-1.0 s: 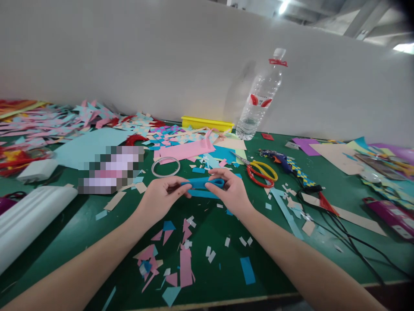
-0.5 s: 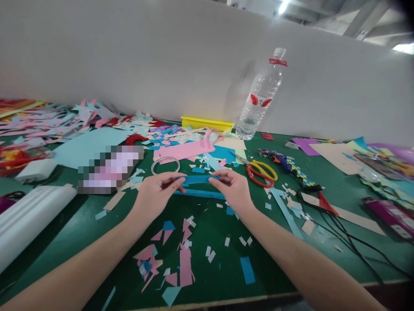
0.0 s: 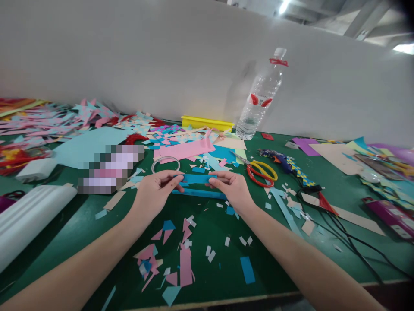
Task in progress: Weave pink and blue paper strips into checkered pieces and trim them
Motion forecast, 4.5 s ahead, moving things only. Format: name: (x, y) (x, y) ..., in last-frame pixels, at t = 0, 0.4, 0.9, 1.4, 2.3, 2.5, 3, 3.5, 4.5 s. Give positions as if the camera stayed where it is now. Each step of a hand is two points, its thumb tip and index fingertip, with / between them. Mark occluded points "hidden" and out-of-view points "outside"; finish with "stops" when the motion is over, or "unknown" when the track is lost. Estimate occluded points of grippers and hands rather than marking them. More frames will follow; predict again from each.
blue paper strip: (196, 178) (197, 177) (197, 177) (195, 170) (180, 166) stops
blue paper strip: hidden (199, 181) (199, 181) (199, 181) (196, 183) (196, 183) (205, 174) (205, 167) (207, 183)
left hand: (182, 176)/(184, 176) (183, 176)/(184, 177) (183, 176)/(185, 178) (181, 173)/(181, 174) (183, 184)/(184, 177) (182, 185)/(183, 185) (184, 182)/(182, 184) (189, 182)/(191, 183) (195, 194)/(201, 185)
right hand: (209, 180)/(208, 174) (212, 177)/(212, 175) (213, 176)/(212, 176) (223, 167)/(218, 169) (204, 191)/(203, 189) (203, 192)/(202, 190) (202, 197)/(195, 187) (206, 187)/(206, 167) (203, 193)/(211, 168)

